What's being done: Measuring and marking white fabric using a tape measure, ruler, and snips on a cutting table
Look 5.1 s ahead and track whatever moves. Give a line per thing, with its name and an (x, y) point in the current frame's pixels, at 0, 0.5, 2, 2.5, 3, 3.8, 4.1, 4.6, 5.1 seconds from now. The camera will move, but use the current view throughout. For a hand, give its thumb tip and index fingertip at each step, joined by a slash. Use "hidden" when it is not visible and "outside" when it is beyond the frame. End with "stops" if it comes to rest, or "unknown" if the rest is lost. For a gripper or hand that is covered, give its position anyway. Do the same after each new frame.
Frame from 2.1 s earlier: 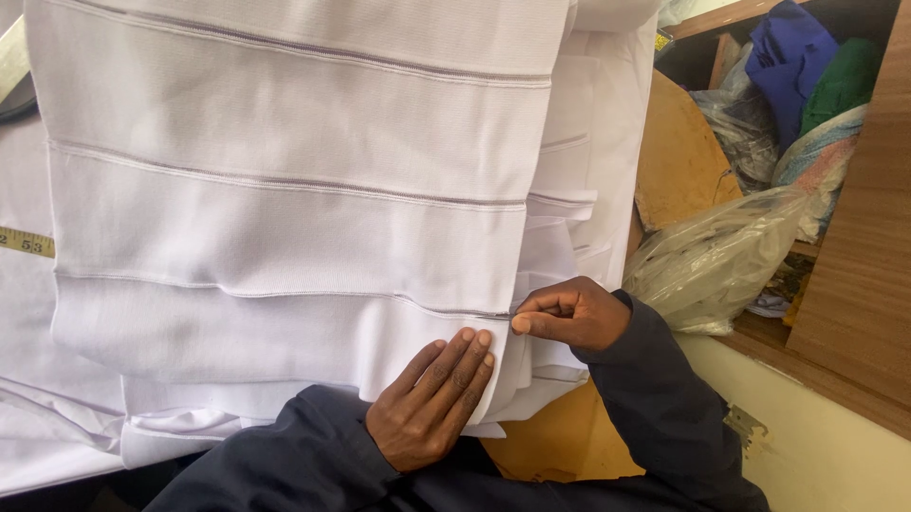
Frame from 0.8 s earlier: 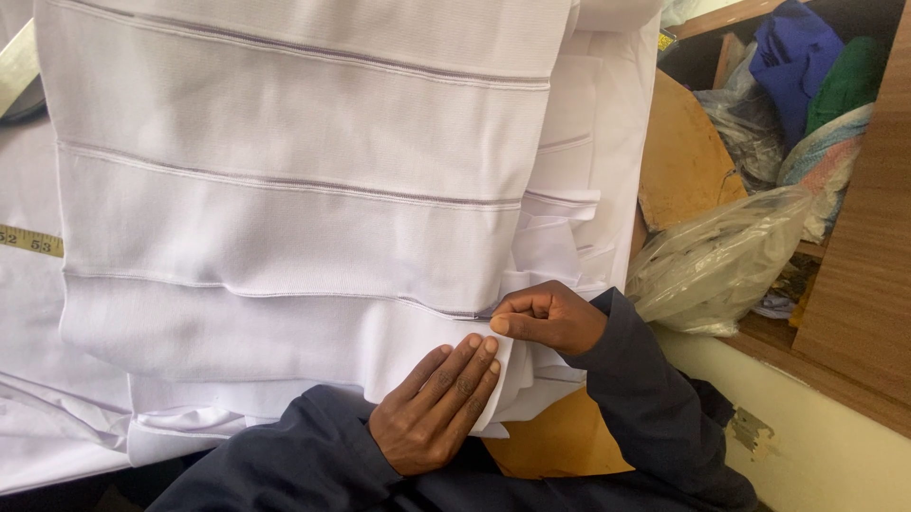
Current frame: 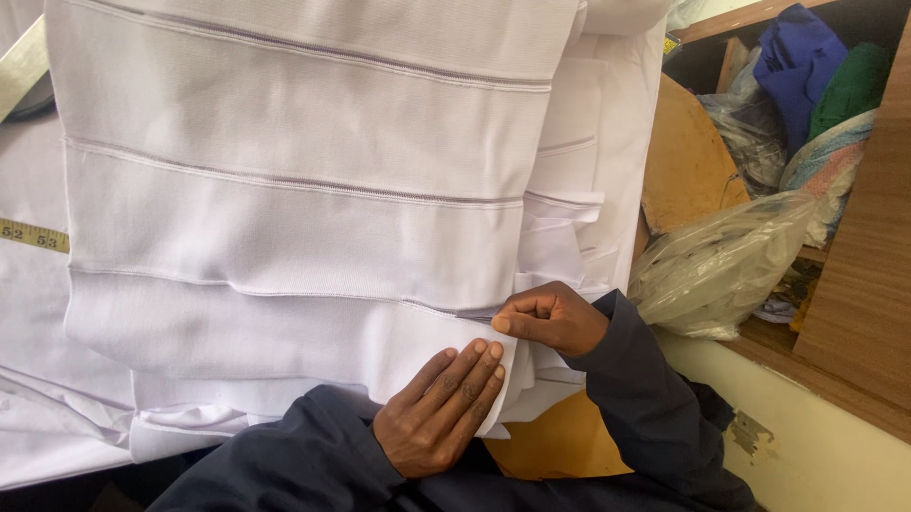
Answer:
red-handled thread snips: (488, 316) (497, 318) (463, 311) (455, 311) (446, 312) (438, 311) (445, 311) (481, 379) (445, 426)
left hand: (478, 414)/(504, 371) (480, 413)/(507, 376) (479, 417)/(505, 378) (480, 421)/(507, 384) (481, 420)/(506, 385) (487, 419)/(510, 386) (483, 422)/(508, 386) (412, 462)/(437, 430) (402, 363)/(393, 347)
right hand: (496, 321)/(515, 343) (507, 322)/(511, 343) (470, 321)/(483, 338) (461, 319)/(484, 343) (448, 317)/(494, 335) (443, 315)/(480, 338) (450, 321)/(458, 336) (466, 393)/(468, 398) (420, 440)/(424, 433)

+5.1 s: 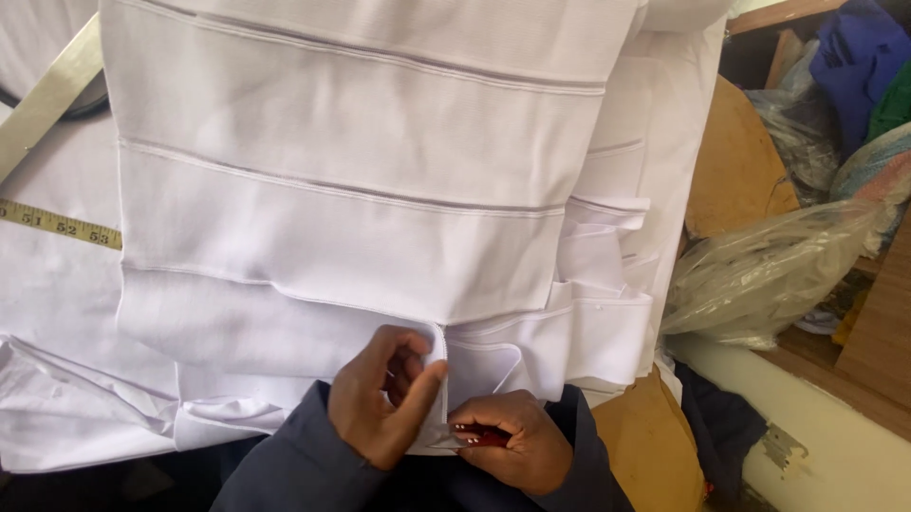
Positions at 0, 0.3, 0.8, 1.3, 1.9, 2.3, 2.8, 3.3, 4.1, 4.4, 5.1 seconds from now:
red-handled thread snips: (478, 434) (487, 412) (475, 328) (478, 330) (470, 337) (466, 334) (482, 328) (571, 324) (478, 312) (503, 326) (524, 315)
white fabric panel of joined strips: (344, 193) (343, 192) (330, 195) (330, 193) (330, 194) (330, 194) (328, 196) (342, 197) (336, 195) (318, 197) (330, 205)
left hand: (438, 369)/(429, 352) (439, 360)/(433, 355) (433, 361)/(431, 367) (434, 359)/(429, 365) (437, 361)/(432, 365) (435, 358)/(436, 364) (431, 356)/(429, 363) (329, 295)/(278, 242) (167, 270)/(123, 252) (125, 277)/(131, 288) (116, 283)/(129, 295)
right hand: (453, 447)/(457, 439) (459, 412)/(463, 420) (447, 339)/(445, 342) (454, 344)/(454, 355) (451, 345)/(447, 345) (451, 341)/(446, 338) (473, 345)/(466, 348) (553, 335)/(545, 336) (459, 312)/(472, 336) (484, 328)/(484, 334) (497, 326)/(486, 332)

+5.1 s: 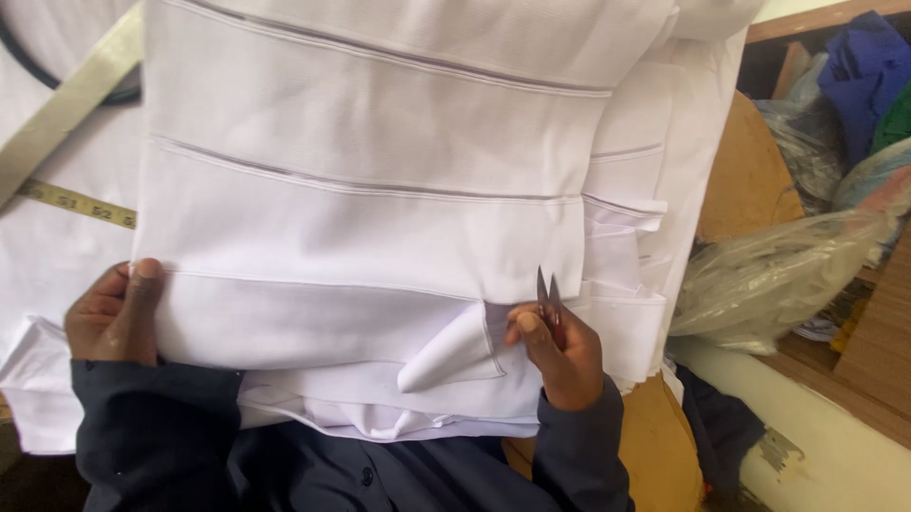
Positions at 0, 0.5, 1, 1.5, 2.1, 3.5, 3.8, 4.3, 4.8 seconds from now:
red-handled thread snips: (551, 307) (521, 363) (570, 334) (571, 314) outside (225, 433) (361, 452) (246, 503) (204, 436)
white fabric panel of joined strips: (370, 192) (370, 191) (393, 189) (412, 157) (391, 164) (383, 157) (374, 166) stops
left hand: (151, 264)/(161, 277) (105, 323)/(115, 313) (103, 391)/(116, 346) (157, 368)/(158, 351) (189, 409)/(151, 331) (187, 404)/(151, 342) (131, 375)/(94, 323) (204, 434)/(208, 418) (209, 424)/(205, 414)
right hand: (526, 316)/(512, 323) (495, 380)/(503, 380) (540, 352)/(540, 340) (546, 329)/(547, 318) outside/(237, 499) (202, 457)/(227, 431) (324, 465)/(348, 455) outside/(263, 500) (202, 438)/(226, 452)

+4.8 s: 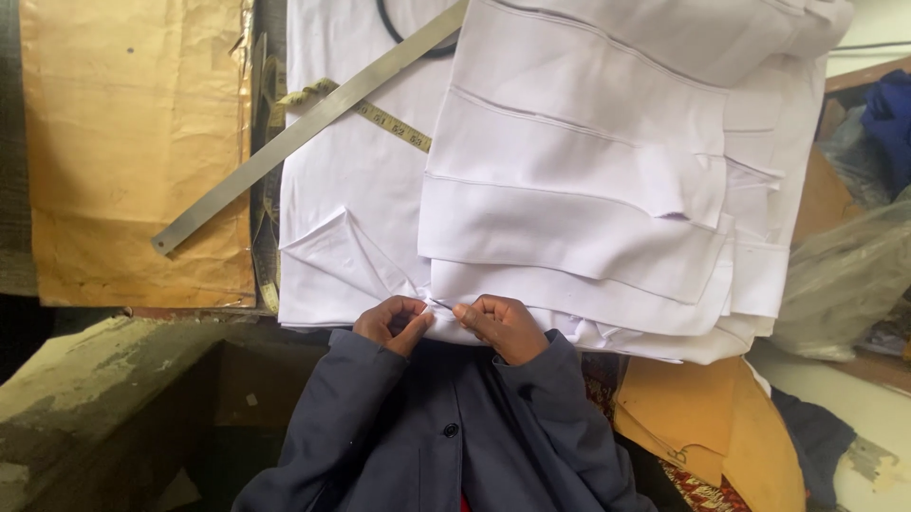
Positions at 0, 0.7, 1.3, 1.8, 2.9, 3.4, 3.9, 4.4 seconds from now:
red-handled thread snips: (453, 309) (451, 308) (449, 309) (451, 310) (494, 321) (581, 407) (687, 309) (669, 308)
single white fabric strip: (447, 327) (449, 326) (449, 327) (447, 326) (461, 333) (520, 408) (573, 331) (574, 322)
left hand: (432, 318)/(423, 313) (432, 316)/(423, 311) (433, 316)/(426, 311) (433, 320)/(426, 314) (435, 324)/(432, 314) (453, 490)/(476, 453) (482, 293)/(484, 270) (516, 274)/(519, 267)
right hand: (457, 305)/(463, 327) (459, 309)/(466, 328) (455, 309)/(462, 327) (451, 318)/(461, 325) (490, 338)/(500, 326) (568, 409)/(566, 392) (671, 316)/(684, 304) (664, 309)/(661, 295)

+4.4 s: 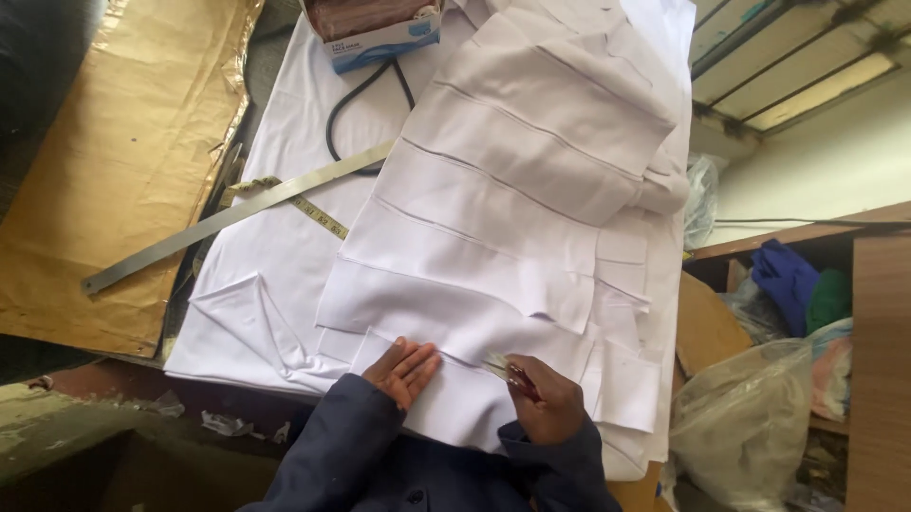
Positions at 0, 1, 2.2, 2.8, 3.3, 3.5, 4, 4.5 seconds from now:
red-handled thread snips: (514, 375) (413, 199) (413, 200) (468, 231) (545, 275) (537, 278) (516, 251) (509, 247)
white fabric panel of joined strips: (491, 213) (506, 186) (495, 197) (501, 177) (537, 187) (551, 200) (526, 194) (521, 187)
left hand: (399, 341)/(416, 345) (387, 319)/(387, 373) (334, 290)/(322, 281) (425, 245)/(434, 229) (469, 261)/(488, 261) (450, 222)/(477, 209) (478, 235)/(481, 230) (471, 200)/(468, 214)
right hand: (509, 376)/(508, 362) (399, 221)/(415, 178) (408, 212)/(414, 173) (456, 234)/(452, 251) (515, 288)/(520, 286) (507, 291)/(514, 285) (492, 250)/(494, 264) (488, 242)/(491, 254)

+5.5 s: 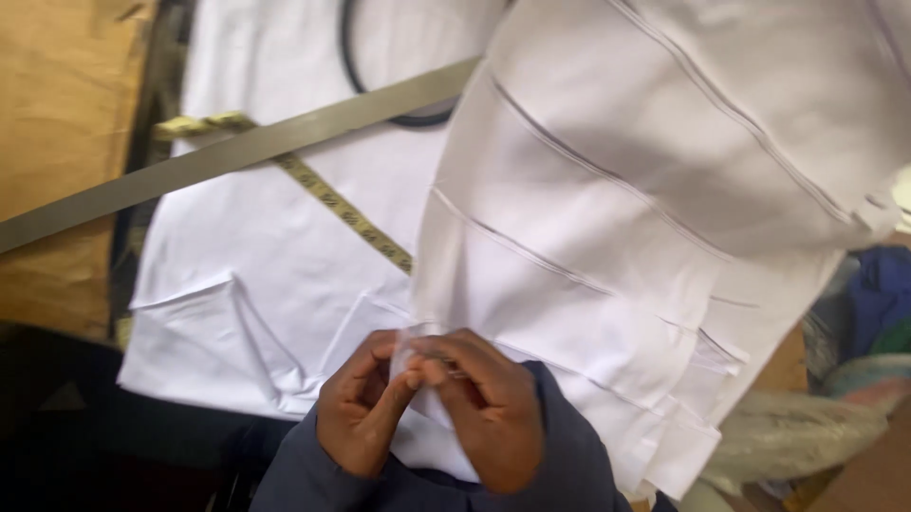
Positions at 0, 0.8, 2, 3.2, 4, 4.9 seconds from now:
red-handled thread snips: (444, 364) (373, 267) (358, 285) (367, 256) (364, 304) (350, 314)
white fabric panel of joined strips: (598, 220) (534, 210) (522, 210) (516, 197) (499, 205) (493, 219)
left hand: (417, 370)/(421, 351) (336, 272)/(345, 270) (329, 280)/(338, 273) (347, 285)/(349, 278) (337, 291)/(345, 288) (336, 304)/(346, 297)
right hand: (429, 362)/(410, 349) (352, 282)/(364, 263) (371, 280)/(360, 316) (364, 255)/(342, 249) (361, 298)/(349, 284) (343, 301)/(340, 294)

